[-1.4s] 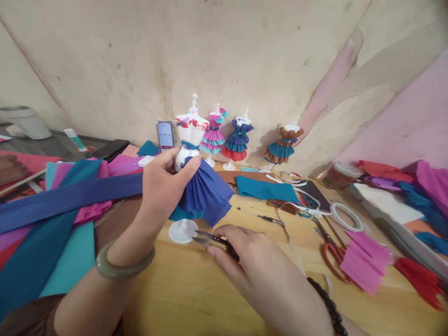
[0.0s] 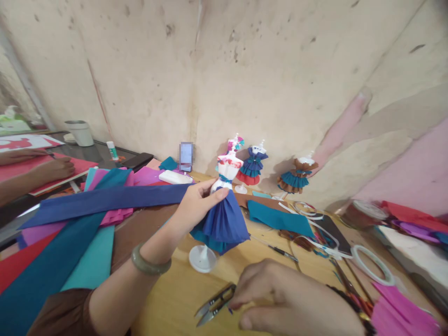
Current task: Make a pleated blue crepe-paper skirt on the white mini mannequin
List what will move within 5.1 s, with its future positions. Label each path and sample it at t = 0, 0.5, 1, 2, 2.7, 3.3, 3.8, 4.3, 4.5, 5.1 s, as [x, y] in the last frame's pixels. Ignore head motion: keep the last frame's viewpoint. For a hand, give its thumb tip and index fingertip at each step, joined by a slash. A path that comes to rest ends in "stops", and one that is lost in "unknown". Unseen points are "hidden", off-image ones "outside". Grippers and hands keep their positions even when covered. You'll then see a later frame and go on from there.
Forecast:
white mini mannequin with blue pleated skirt: [220, 205] [243, 227] [243, 229] [243, 233] [239, 221] [241, 222] [240, 223] [240, 224] stops
left hand: [229, 190]/[226, 192] [260, 240]/[256, 203] [252, 234]/[260, 205] [254, 246]/[239, 182] [245, 228]/[230, 177] [244, 230]/[236, 183] [246, 223]/[237, 185] [247, 223]/[237, 186] [247, 222]/[237, 186] [251, 227]/[244, 189]
right hand: [236, 335]/[224, 328] [252, 227]/[249, 215] [248, 228]/[245, 213] [247, 230]/[247, 218] [254, 222]/[249, 219] [253, 227]/[252, 229] [251, 229]/[249, 229] [251, 227]/[251, 228] [251, 227]/[254, 228] [248, 227]/[256, 233]

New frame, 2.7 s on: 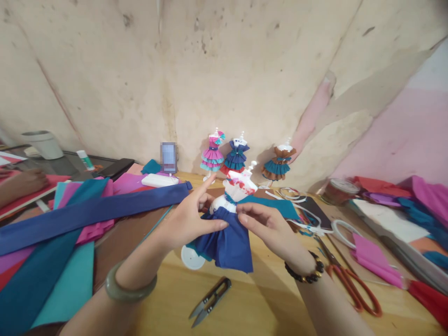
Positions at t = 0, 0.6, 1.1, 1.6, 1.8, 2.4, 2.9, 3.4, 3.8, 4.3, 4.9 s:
white mini mannequin with blue pleated skirt: [223, 217] [224, 219] [223, 220] [223, 221] [223, 221] [224, 223] [217, 225] [207, 224] [200, 222] [206, 224] [208, 222]
left hand: [228, 224]/[211, 174] [228, 226]/[218, 180] [229, 219]/[219, 181] [229, 219]/[220, 182] [229, 218]/[220, 182] [233, 222]/[226, 185] [230, 209]/[221, 183] [222, 201]/[214, 181] [214, 195]/[207, 179] [222, 201]/[215, 184] [223, 200]/[213, 181]
right hand: [237, 216]/[233, 214] [235, 222]/[235, 224] [234, 224]/[232, 224] [233, 222]/[234, 223] [234, 222]/[237, 222] [230, 222]/[240, 227] [236, 220]/[238, 217] [231, 255]/[216, 253] [222, 267]/[206, 268] [240, 240]/[223, 240] [243, 239]/[223, 226]

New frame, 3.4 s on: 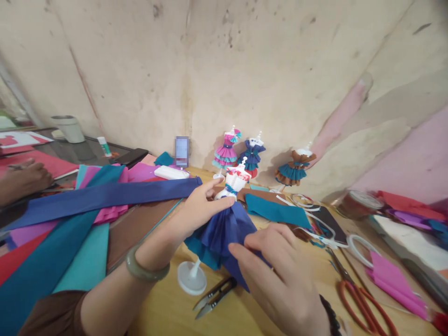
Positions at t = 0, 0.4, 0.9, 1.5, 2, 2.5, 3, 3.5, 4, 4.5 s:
white mini mannequin with blue pleated skirt: [221, 219] [213, 217] [219, 220] [220, 218] [214, 209] [215, 210] [217, 210] [227, 213] [239, 230] [241, 227]
left hand: [236, 198]/[227, 177] [229, 191]/[221, 175] [237, 198]/[229, 181] [237, 198]/[227, 178] [226, 185]/[218, 173] [227, 186]/[217, 174] [228, 187]/[219, 171] [239, 202]/[221, 164] [250, 235]/[234, 168] [250, 237]/[233, 168]
right hand: [246, 253]/[230, 250] [235, 264]/[217, 262] [255, 240]/[237, 238] [256, 239]/[237, 223] [247, 246]/[233, 237] [241, 240]/[234, 239] [233, 259]/[221, 252] [254, 241]/[245, 235] [249, 234]/[250, 209] [250, 227]/[251, 215]

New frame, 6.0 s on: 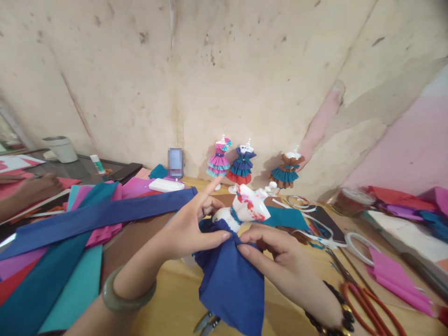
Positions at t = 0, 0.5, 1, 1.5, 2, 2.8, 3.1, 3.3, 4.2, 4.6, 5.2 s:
white mini mannequin with blue pleated skirt: [224, 233] [224, 233] [230, 235] [227, 234] [229, 236] [230, 236] [230, 237] [231, 238] [218, 226] stops
left hand: [228, 235]/[219, 176] [227, 232]/[220, 174] [234, 234]/[223, 182] [238, 234]/[223, 180] [237, 237]/[223, 179] [240, 244]/[229, 181] [241, 245]/[230, 183] [242, 246]/[232, 184] [229, 213]/[212, 183] stops
right hand: [239, 245]/[237, 248] [242, 241]/[237, 246] [236, 240]/[246, 244] [240, 240]/[250, 245] [244, 244]/[242, 247] [245, 240]/[247, 242] [246, 241]/[249, 243] [245, 239]/[250, 243] [236, 271]/[234, 245] [233, 272]/[220, 272] [215, 281]/[201, 283]

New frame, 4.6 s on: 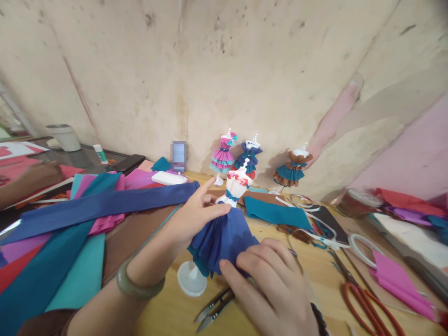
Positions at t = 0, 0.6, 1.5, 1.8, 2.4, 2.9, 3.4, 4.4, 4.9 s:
white mini mannequin with blue pleated skirt: [220, 220] [221, 220] [236, 235] [237, 236] [240, 239] [243, 233] [242, 231] [236, 232] [230, 228]
left hand: [232, 205]/[215, 178] [234, 206]/[217, 176] [248, 239]/[232, 174] [250, 242]/[226, 172] [252, 252]/[228, 176] [246, 247]/[237, 184] [248, 240]/[231, 180] [242, 237]/[228, 181] [235, 231]/[223, 179]
right hand: [239, 267]/[224, 267] [219, 275]/[204, 276] [246, 237]/[251, 203] [246, 235]/[252, 209] [244, 237]/[254, 209] [246, 232]/[256, 207] [244, 232]/[249, 211] [256, 225]/[239, 223] [249, 234]/[248, 241]

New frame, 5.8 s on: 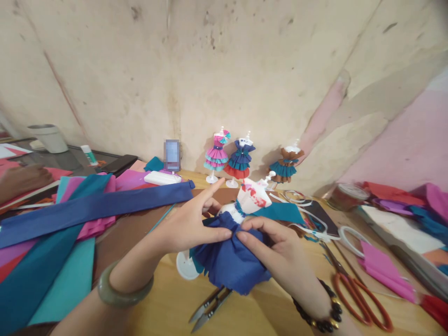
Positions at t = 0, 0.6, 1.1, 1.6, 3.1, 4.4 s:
white mini mannequin with blue pleated skirt: [225, 228] [228, 226] [230, 226] [232, 224] [213, 221] [213, 219]
left hand: [230, 233]/[220, 179] [231, 233]/[222, 178] [231, 233]/[222, 176] [230, 230]/[222, 173] [225, 203]/[207, 175] [223, 197]/[204, 174]
right hand: [238, 233]/[238, 234] [239, 230]/[246, 235] [241, 229]/[250, 234] [240, 229]/[250, 235] [227, 274]/[215, 274] [224, 265]/[209, 257]

